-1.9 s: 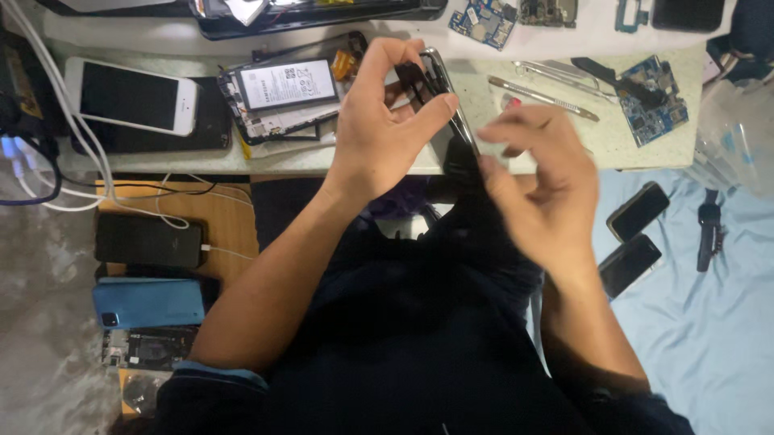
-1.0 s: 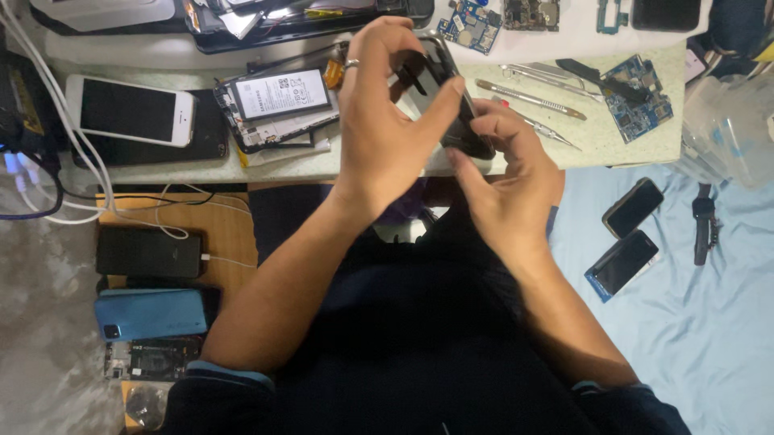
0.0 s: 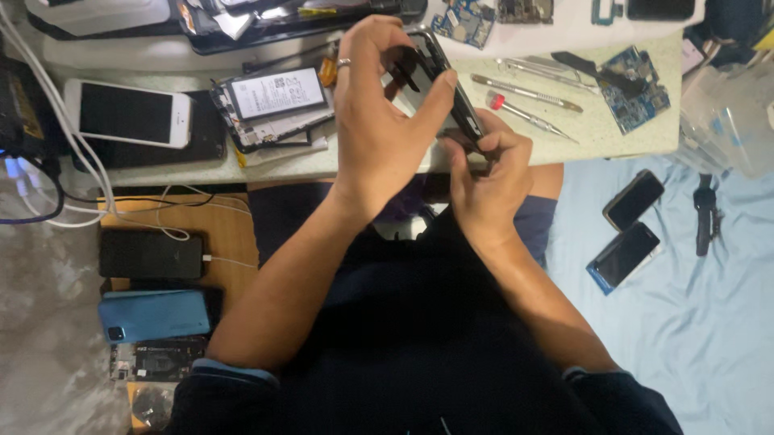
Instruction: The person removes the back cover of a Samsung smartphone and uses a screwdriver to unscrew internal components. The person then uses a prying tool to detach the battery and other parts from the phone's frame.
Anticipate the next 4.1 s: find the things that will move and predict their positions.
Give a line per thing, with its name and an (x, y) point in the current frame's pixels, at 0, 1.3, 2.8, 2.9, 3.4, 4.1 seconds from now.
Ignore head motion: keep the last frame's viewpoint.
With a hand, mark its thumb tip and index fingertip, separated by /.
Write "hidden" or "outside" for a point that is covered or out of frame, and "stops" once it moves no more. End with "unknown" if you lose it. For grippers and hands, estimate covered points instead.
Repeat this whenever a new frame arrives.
smartphone body with white battery label: (455, 97) (476, 103) (465, 89) (457, 68) (477, 114) (488, 106)
black phone back cover: (438, 101) (456, 112) (504, 134) (505, 132) (459, 134) (410, 135)
left hand: (447, 79)/(406, 49) (470, 80)/(446, 53) (469, 193)/(512, 131) (474, 189)/(520, 125) (428, 160)/(437, 159) (413, 196)/(405, 168)
right hand: (449, 146)/(487, 142) (506, 176)/(500, 156) (518, 169)/(501, 162) (519, 165)/(502, 160) (535, 156)/(524, 149) (538, 155)/(527, 147)

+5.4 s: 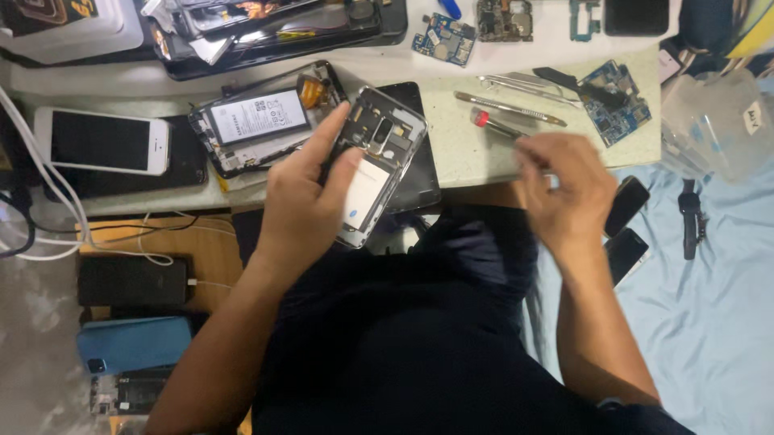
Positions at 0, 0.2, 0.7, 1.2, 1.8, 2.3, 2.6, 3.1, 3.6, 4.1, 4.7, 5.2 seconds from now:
smartphone body with white battery label: (373, 163) (383, 162) (398, 148) (397, 144) (396, 142) (397, 137) (401, 136) (399, 135) (400, 135) (388, 141) stops
red-capped screwdriver: (513, 133) (513, 133) (513, 133) (521, 133) (513, 88) (503, 89) (497, 95) (494, 95) (473, 92) (453, 90) (445, 92) (451, 97)
left hand: (362, 159)/(344, 105) (406, 207)/(364, 122) (412, 183)/(396, 110) (414, 181)/(406, 128) (412, 181)/(407, 133) (415, 184)/(386, 137) (414, 184)/(386, 137) (414, 182)/(387, 134) (412, 183)/(386, 134) (408, 181)/(392, 149) (405, 183)/(392, 155) (401, 182)/(392, 156)
right hand: (521, 159)/(521, 151) (536, 136)/(541, 129) (523, 114)/(519, 105) (510, 137)/(512, 117) (507, 81)/(542, 29) (493, 82)/(510, 40) (479, 91)/(491, 54) (477, 89)/(487, 53) (456, 104)/(459, 92) (440, 105)/(439, 76) (431, 108)/(428, 82) (433, 110)/(428, 84)

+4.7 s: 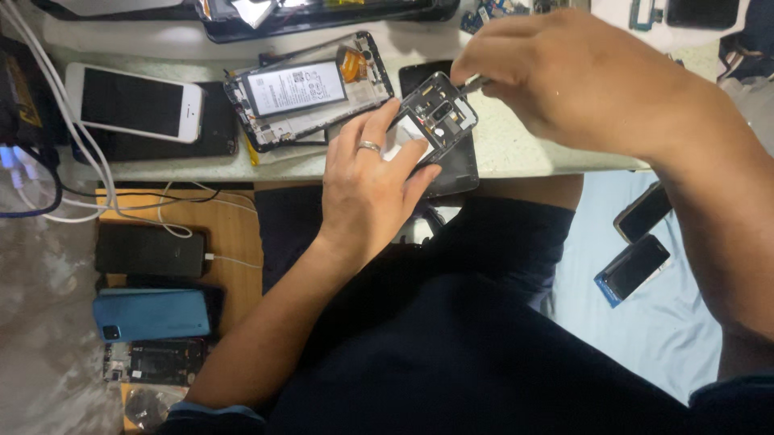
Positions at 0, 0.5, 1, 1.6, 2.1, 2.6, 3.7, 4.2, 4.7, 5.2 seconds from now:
smartphone body with white battery label: (417, 130) (420, 129) (422, 128) (433, 122) (462, 135) (462, 135) (424, 138) stops
red-capped screwdriver: (481, 82) (487, 86) (493, 90) (517, 108) (580, 167) (595, 134) (455, 91) (447, 89) (439, 87) (440, 86)
left hand: (432, 175)/(423, 145) (430, 173)/(423, 145) (431, 173)/(425, 144) (437, 128)/(433, 120) unknown
right hand: (474, 96)/(473, 69) (475, 99)/(472, 71) (498, 105)/(499, 77) (508, 117)/(512, 101) (579, 164)/(597, 165) (585, 136)/(604, 128) (458, 97)/(458, 86) (442, 91)/(447, 73) (441, 95)/(436, 67) (435, 100)/(428, 73)

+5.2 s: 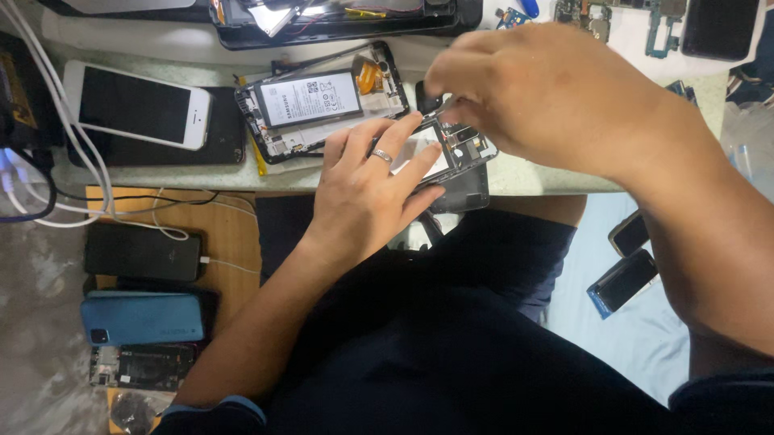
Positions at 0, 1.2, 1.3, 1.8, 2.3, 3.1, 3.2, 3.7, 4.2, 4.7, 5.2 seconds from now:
smartphone body with white battery label: (433, 151) (429, 152) (429, 152) (429, 152) (437, 152) (438, 160) (438, 160) (440, 157) (441, 156) (443, 155) (450, 160)
red-capped screwdriver: (450, 103) (500, 95) (500, 94) (487, 91) (483, 94) (477, 99) (476, 99) (472, 101) (483, 98) (531, 102) (543, 121)
left hand: (436, 193)/(434, 151) (421, 106)/(419, 106) (421, 101)/(420, 101) (417, 110)/(425, 95) (440, 194)/(439, 155) (438, 200)/(441, 162) (437, 200)/(441, 162) (438, 199)/(441, 161) (437, 199)/(442, 160) (446, 204)/(444, 161) (459, 129)/(458, 119)
right hand: (445, 117)/(439, 89) (497, 98)/(505, 85) (497, 99)/(504, 85) (470, 103)/(490, 86) (467, 94)/(486, 93) (465, 112)/(469, 88) (465, 111)/(468, 91) (470, 106)/(473, 86) (474, 112)/(474, 85) (518, 106)/(525, 91) (531, 124)/(545, 119)

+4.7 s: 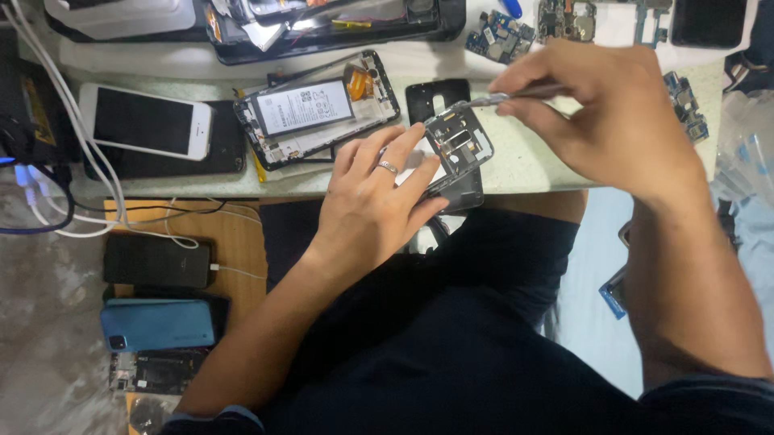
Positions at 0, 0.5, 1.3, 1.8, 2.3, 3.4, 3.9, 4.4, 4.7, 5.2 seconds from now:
red-capped screwdriver: (514, 97) (529, 115) (553, 159) (538, 177) (496, 165) hidden (494, 159) (493, 162) (489, 171) (528, 154)
left hand: (439, 203)/(434, 160) (446, 128)/(444, 118) (424, 129)/(420, 120) (439, 199)/(425, 146) (434, 199)/(423, 145) (430, 197)/(420, 147) (429, 195)/(419, 145) (443, 194)/(440, 165) (456, 178)/(452, 166) (439, 163)/(429, 160)
right hand: (502, 102)/(507, 86) (518, 119)/(532, 113) (547, 164)/(555, 158) (527, 179)/(536, 176) (497, 179)/(502, 157) (497, 194)/(484, 154) (505, 193)/(496, 154) (507, 181)/(501, 156) (512, 189)/(516, 166) (523, 198)/(541, 153)

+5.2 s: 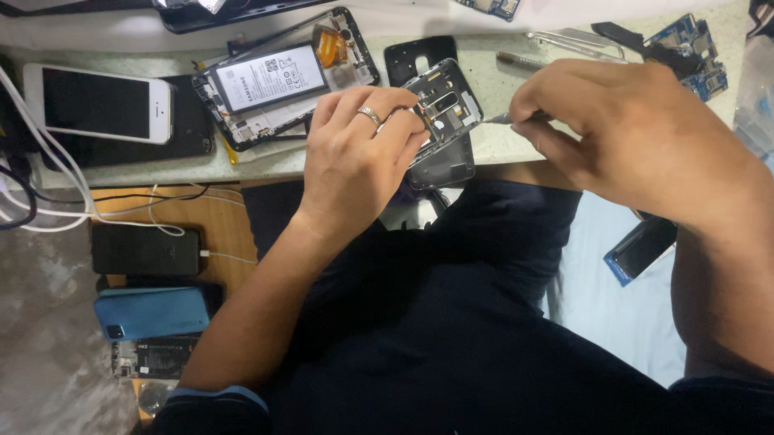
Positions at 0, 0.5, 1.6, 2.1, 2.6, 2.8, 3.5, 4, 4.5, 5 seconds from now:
red-capped screwdriver: (520, 118) (501, 116) (502, 112) (499, 112) (492, 120) (498, 119) (487, 127) (495, 131) (493, 137) (519, 146)
left hand: (424, 132)/(413, 129) (419, 111)/(415, 103) (427, 169)/(421, 120) (425, 168)/(418, 121) (426, 168)/(414, 127) (427, 167)/(415, 127) (431, 139)/(426, 131) (421, 125)/(423, 118) (438, 162)/(435, 126) (432, 164)/(429, 127)
right hand: (515, 167)/(534, 116) (505, 132)/(534, 118) (492, 130)/(491, 90) (497, 124)/(500, 89) (501, 133)/(504, 105) (504, 134)/(508, 106) (491, 141)/(493, 121) (495, 138)/(499, 125) (493, 144)/(498, 129) (510, 150)/(512, 136)

